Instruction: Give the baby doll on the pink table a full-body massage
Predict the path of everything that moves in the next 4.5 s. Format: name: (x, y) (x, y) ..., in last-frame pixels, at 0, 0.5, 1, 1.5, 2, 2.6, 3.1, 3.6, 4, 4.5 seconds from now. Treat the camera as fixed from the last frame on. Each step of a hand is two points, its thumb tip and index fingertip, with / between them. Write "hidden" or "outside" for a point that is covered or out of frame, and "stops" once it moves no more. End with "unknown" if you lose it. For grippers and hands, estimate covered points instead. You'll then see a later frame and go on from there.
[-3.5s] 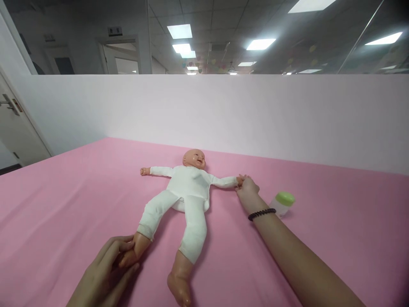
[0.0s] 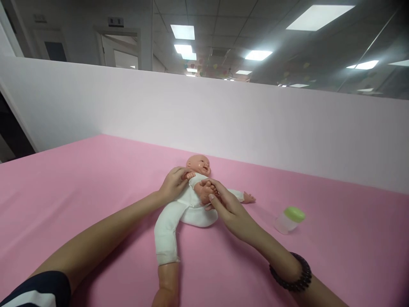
left hand: (189, 177)/(194, 174) (158, 163)/(158, 165) (178, 172)/(178, 163) (177, 174)/(176, 165) (163, 165)/(160, 162) (174, 174)/(173, 167) (158, 166)/(154, 168) (181, 185)/(186, 179) (176, 175)/(176, 168) (157, 164)/(153, 165)

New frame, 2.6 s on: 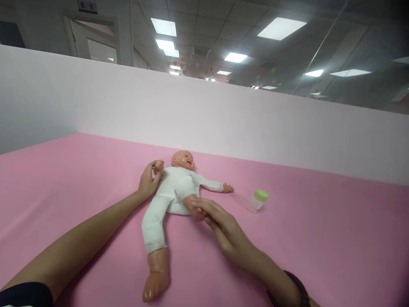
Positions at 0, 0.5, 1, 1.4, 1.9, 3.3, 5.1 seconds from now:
left hand: (160, 170)/(159, 163) (143, 164)/(140, 166) (167, 180)/(172, 174) (162, 171)/(161, 165) (143, 162)/(138, 164) (144, 162)/(138, 164) (162, 173)/(164, 165)

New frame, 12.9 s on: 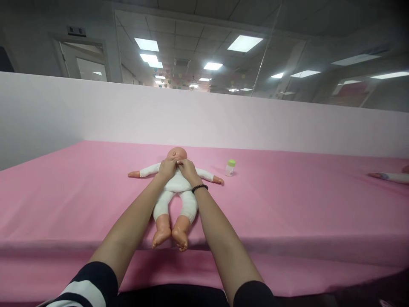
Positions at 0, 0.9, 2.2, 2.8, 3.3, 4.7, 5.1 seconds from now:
left hand: (176, 164)/(180, 161) (176, 171)/(175, 173) (176, 181)/(175, 180) (176, 180)/(174, 179) (177, 176)/(175, 176) (175, 165)/(176, 165) unknown
right hand: (178, 164)/(177, 164) (179, 171)/(177, 172) (179, 181)/(178, 180) (179, 181)/(178, 179) (178, 176)/(179, 176) (179, 165)/(179, 167) (180, 165)/(179, 164)

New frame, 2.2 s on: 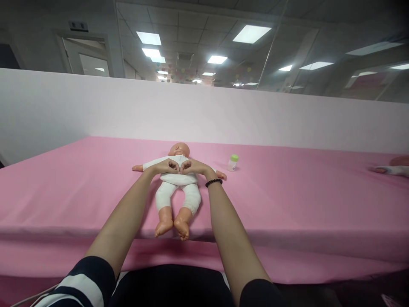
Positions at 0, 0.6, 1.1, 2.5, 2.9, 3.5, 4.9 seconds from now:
left hand: (179, 175)/(177, 174) (179, 174)/(177, 173) (180, 170)/(177, 170) (178, 160)/(179, 160) unknown
right hand: (181, 175)/(181, 174) (182, 175)/(181, 173) (180, 170)/(182, 170) (181, 160)/(181, 162) (182, 159)/(181, 159) (179, 160)/(181, 159) (179, 168)/(178, 165)

